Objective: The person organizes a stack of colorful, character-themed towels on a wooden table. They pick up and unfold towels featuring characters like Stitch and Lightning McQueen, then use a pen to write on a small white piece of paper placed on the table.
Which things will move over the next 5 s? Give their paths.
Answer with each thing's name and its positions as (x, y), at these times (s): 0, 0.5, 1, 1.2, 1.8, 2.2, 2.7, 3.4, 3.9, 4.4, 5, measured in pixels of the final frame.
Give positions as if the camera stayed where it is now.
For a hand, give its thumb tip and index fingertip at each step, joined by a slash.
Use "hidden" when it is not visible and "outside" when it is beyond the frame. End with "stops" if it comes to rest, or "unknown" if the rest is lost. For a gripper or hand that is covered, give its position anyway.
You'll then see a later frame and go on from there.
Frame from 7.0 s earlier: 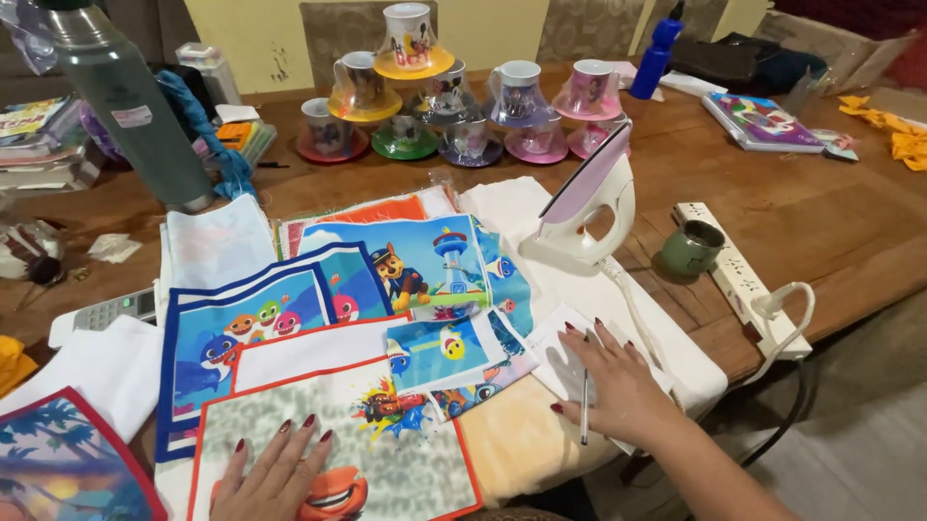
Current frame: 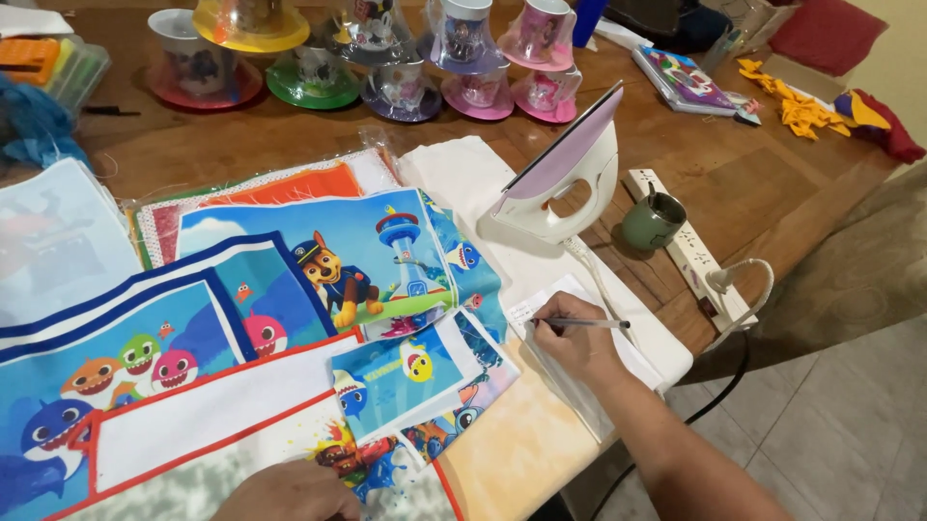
ballpoint pen: (579, 323) (580, 321) (594, 318) (598, 313) (575, 356) (570, 359) (565, 354) (560, 355) (596, 308) stops
right hand: (538, 325)/(536, 320) (543, 326)/(539, 325) (550, 318)/(550, 321) (556, 315)/(554, 312) (536, 376)/(559, 296) (539, 378)/(550, 304) (537, 370)/(549, 301) (536, 370)/(546, 305) (562, 310)/(553, 302) (567, 306)/(561, 301) (561, 304)/(555, 297)

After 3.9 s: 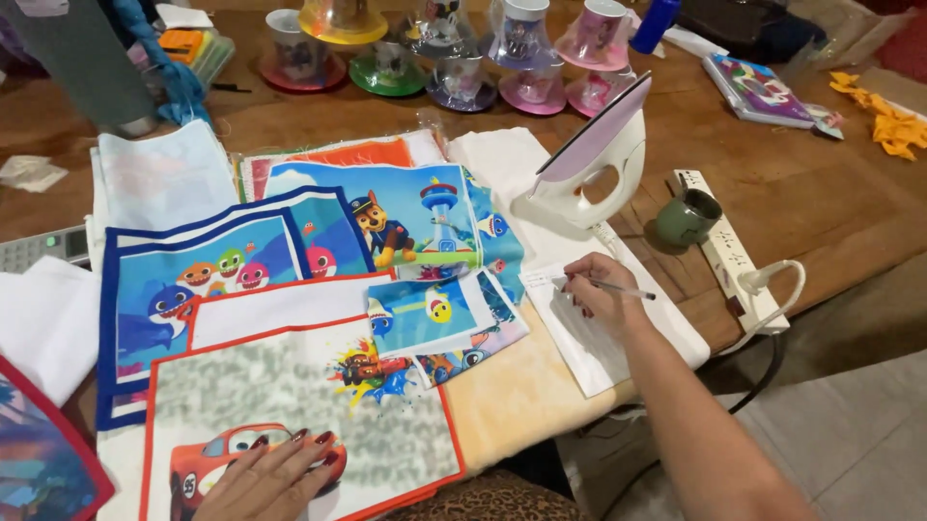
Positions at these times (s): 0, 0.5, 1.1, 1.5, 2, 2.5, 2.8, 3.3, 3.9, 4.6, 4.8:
ballpoint pen: (608, 287) (618, 287) (615, 287) (612, 290) (610, 289) (620, 309) (592, 354) (586, 413) (591, 345) stops
small white paper: (584, 323) (584, 323) (584, 323) (584, 323) (584, 323) (584, 323) (584, 323) (563, 323) (526, 357) stops
left hand: (309, 513)/(334, 465) (304, 504)/(334, 466) outside/(332, 465) outside/(328, 467) outside/(329, 466) outside/(328, 469) outside/(331, 463) outside/(336, 461) (520, 473)/(522, 384) (498, 471)/(517, 393) (515, 460)/(523, 374)
right hand: (576, 285)/(568, 277) (581, 282)/(576, 277) (578, 282)/(573, 275) (573, 280)/(570, 277) (571, 282)/(569, 278) (595, 277)/(585, 271) (553, 370)/(576, 303) (574, 379)/(565, 342) (549, 339)/(536, 330) (550, 342)/(543, 339) (547, 347)/(541, 345)

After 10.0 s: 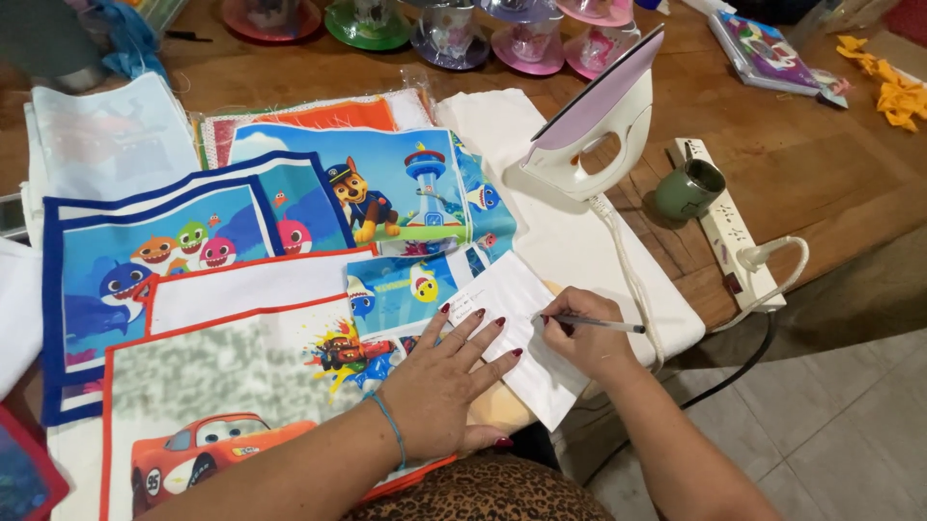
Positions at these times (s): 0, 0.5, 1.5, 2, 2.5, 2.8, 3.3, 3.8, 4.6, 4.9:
ballpoint pen: (591, 323) (592, 322) (607, 309) (603, 311) (604, 310) (604, 310) (604, 309) (606, 328) (579, 336) (581, 336)
right hand: (551, 324)/(547, 320) (549, 320)/(546, 318) (562, 315)/(558, 313) (560, 314)/(555, 312) (562, 311)/(559, 309) (562, 312)/(559, 311) (563, 310)/(560, 309) (556, 326)/(554, 321) (534, 337)/(528, 335) (538, 337)/(532, 333)

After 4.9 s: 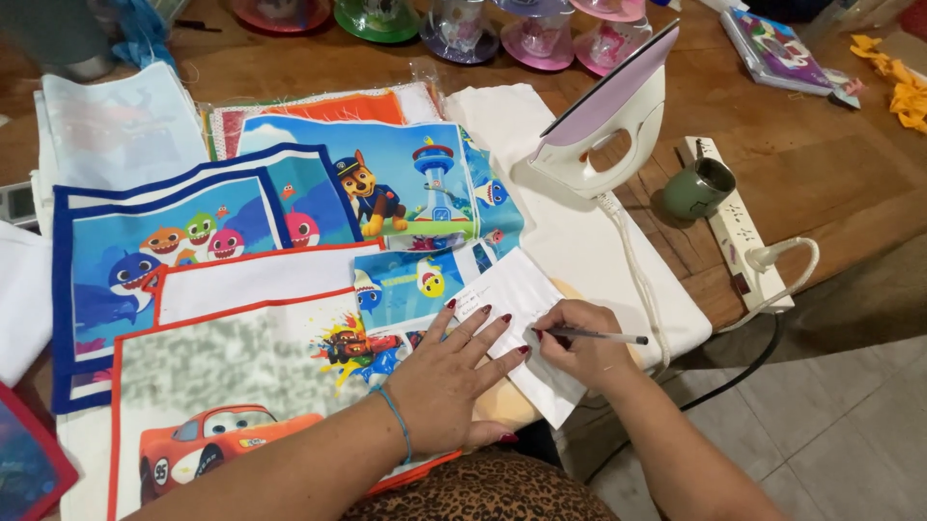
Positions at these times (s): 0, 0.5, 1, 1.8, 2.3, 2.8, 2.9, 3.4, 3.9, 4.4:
ballpoint pen: (588, 334) (590, 333) (592, 331) (614, 322) (618, 320) (612, 325) stops
left hand: (514, 432)/(526, 351) (515, 432)/(526, 351) (515, 432)/(525, 352) (512, 467)/(521, 375) (368, 507)/(380, 425) (368, 494)/(383, 426) stops
right hand: (545, 335)/(539, 330) (546, 333)/(542, 329) (549, 331)/(545, 328) (565, 322)/(564, 321) stops

